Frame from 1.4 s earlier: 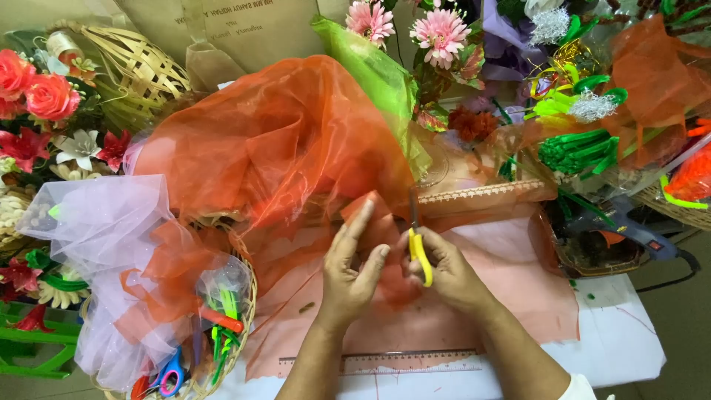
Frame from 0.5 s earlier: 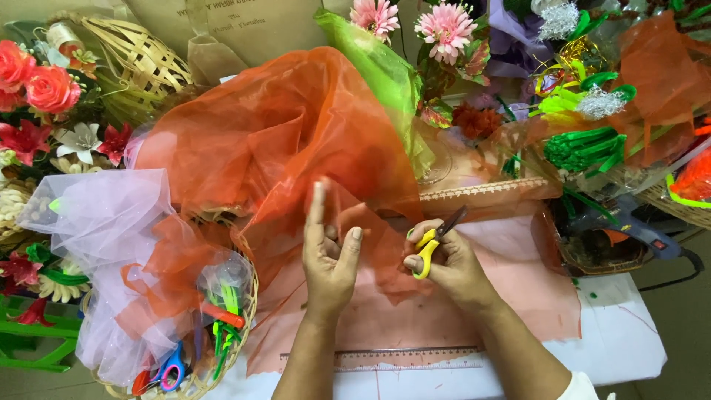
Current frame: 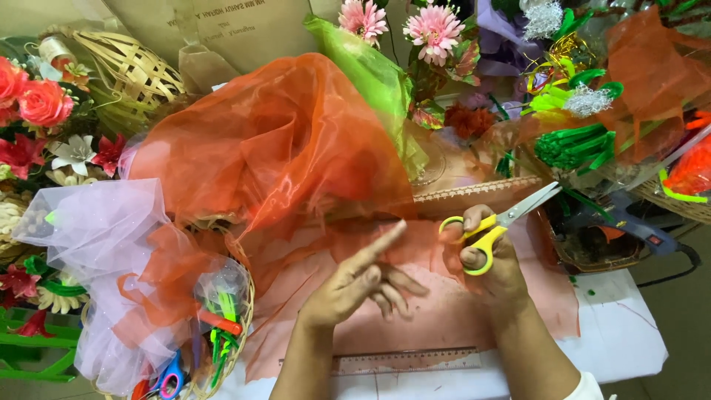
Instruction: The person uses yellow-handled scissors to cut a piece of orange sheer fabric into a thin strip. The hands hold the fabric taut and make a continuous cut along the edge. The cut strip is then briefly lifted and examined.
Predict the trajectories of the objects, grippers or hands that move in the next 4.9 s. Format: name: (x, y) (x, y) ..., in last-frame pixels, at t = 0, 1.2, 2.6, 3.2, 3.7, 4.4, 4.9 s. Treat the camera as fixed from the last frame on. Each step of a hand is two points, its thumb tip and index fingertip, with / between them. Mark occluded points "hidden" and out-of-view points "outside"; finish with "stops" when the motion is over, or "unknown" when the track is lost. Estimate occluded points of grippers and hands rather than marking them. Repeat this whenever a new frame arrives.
yellow-handled scissors: (492, 226) (426, 246) (403, 264) stops
left hand: (377, 272)/(401, 223) (363, 243)/(307, 193) (365, 246)/(309, 192) (363, 247)/(304, 193) (362, 247)/(302, 193) (367, 250)/(313, 193) (372, 251)/(319, 193)
right hand: (463, 257)/(473, 229) (402, 272)/(394, 244) (399, 298)/(389, 273) (394, 294)/(389, 275) (390, 292)/(385, 274) (394, 291)/(388, 274) (397, 288)/(390, 271)

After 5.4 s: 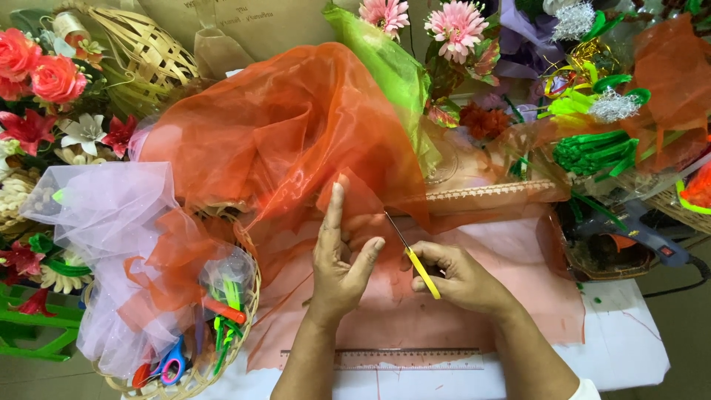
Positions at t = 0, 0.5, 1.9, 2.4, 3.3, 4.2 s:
left hand: (378, 240)/(335, 188) (385, 244)/(336, 186) (389, 249)/(345, 185) (390, 252)/(342, 185) (391, 252)/(347, 185) (399, 255)/(361, 188)

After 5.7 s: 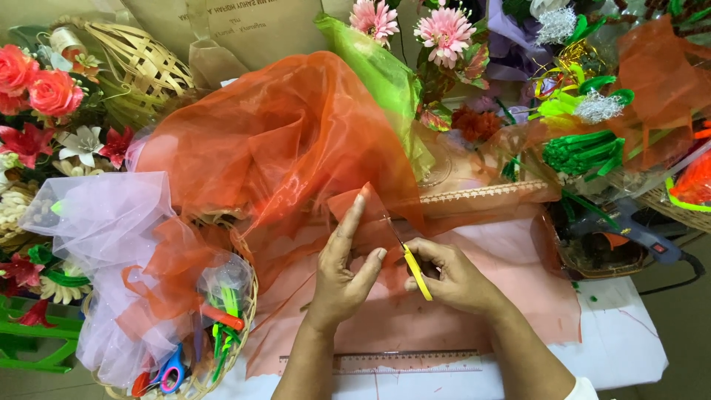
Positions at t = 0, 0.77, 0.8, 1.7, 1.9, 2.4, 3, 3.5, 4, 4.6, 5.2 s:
left hand: (382, 249)/(359, 197) (386, 254)/(367, 201) (386, 254)/(368, 201) (369, 239)/(352, 201) (364, 244)/(350, 201) (363, 237)/(344, 202) (378, 241)/(361, 203) (380, 241)/(360, 202) (383, 243)/(363, 202) (374, 237)/(358, 200) (369, 236)/(358, 198)
right hand: (396, 284)/(393, 260) (400, 284)/(396, 261) (400, 284)/(396, 261) (401, 285)/(401, 273) (400, 286)/(399, 272) (396, 288)/(398, 280) (395, 286)/(399, 271) (396, 284)/(398, 269) (399, 283)/(398, 266) (393, 284)/(390, 261) (395, 283)/(391, 259)

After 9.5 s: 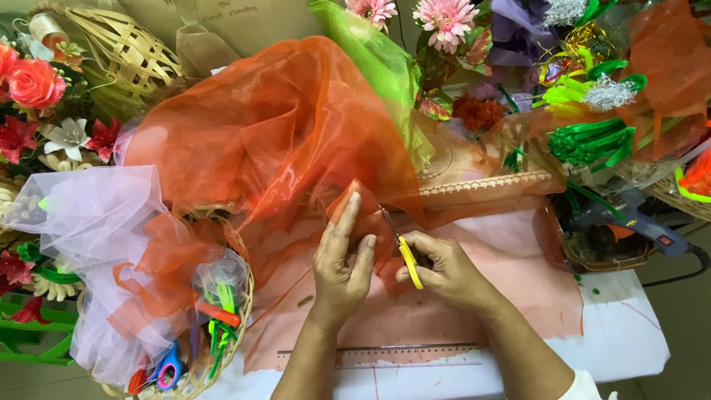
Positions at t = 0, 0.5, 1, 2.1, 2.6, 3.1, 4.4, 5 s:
left hand: (371, 236)/(356, 196) (376, 236)/(361, 194) (374, 236)/(359, 194) (375, 237)/(354, 192) (383, 238)/(368, 195) (381, 237)/(363, 193) (385, 244)/(369, 199) (379, 236)/(366, 198)

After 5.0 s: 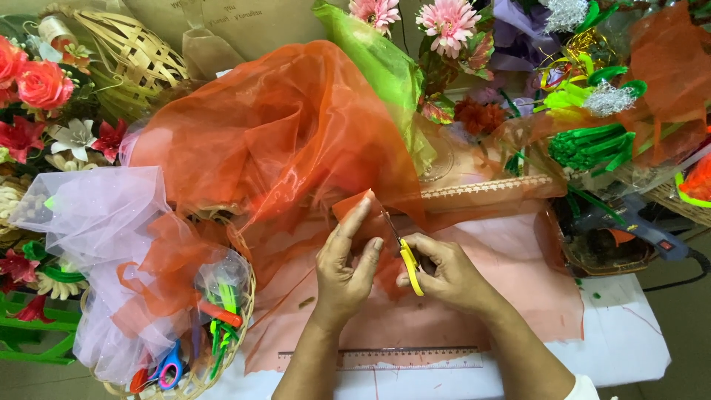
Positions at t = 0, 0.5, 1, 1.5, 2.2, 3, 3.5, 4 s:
yellow-handled scissors: (405, 252) (406, 248) (409, 249) (410, 250) (409, 250) (439, 235) (462, 229) (504, 201)
left hand: (381, 238)/(368, 200) (380, 240)/(362, 196) (384, 245)/(367, 201) (393, 245)/(375, 199) (390, 246)/(369, 199) (377, 241)/(335, 180) (322, 223)/(263, 191) (343, 225)/(343, 195)
right hand: (392, 278)/(391, 254) (394, 273)/(393, 255) (394, 274)/(396, 254) (394, 276)/(393, 251) (394, 276)/(393, 254) (416, 257)/(406, 221) (430, 254)/(438, 220) (467, 223)/(480, 195)

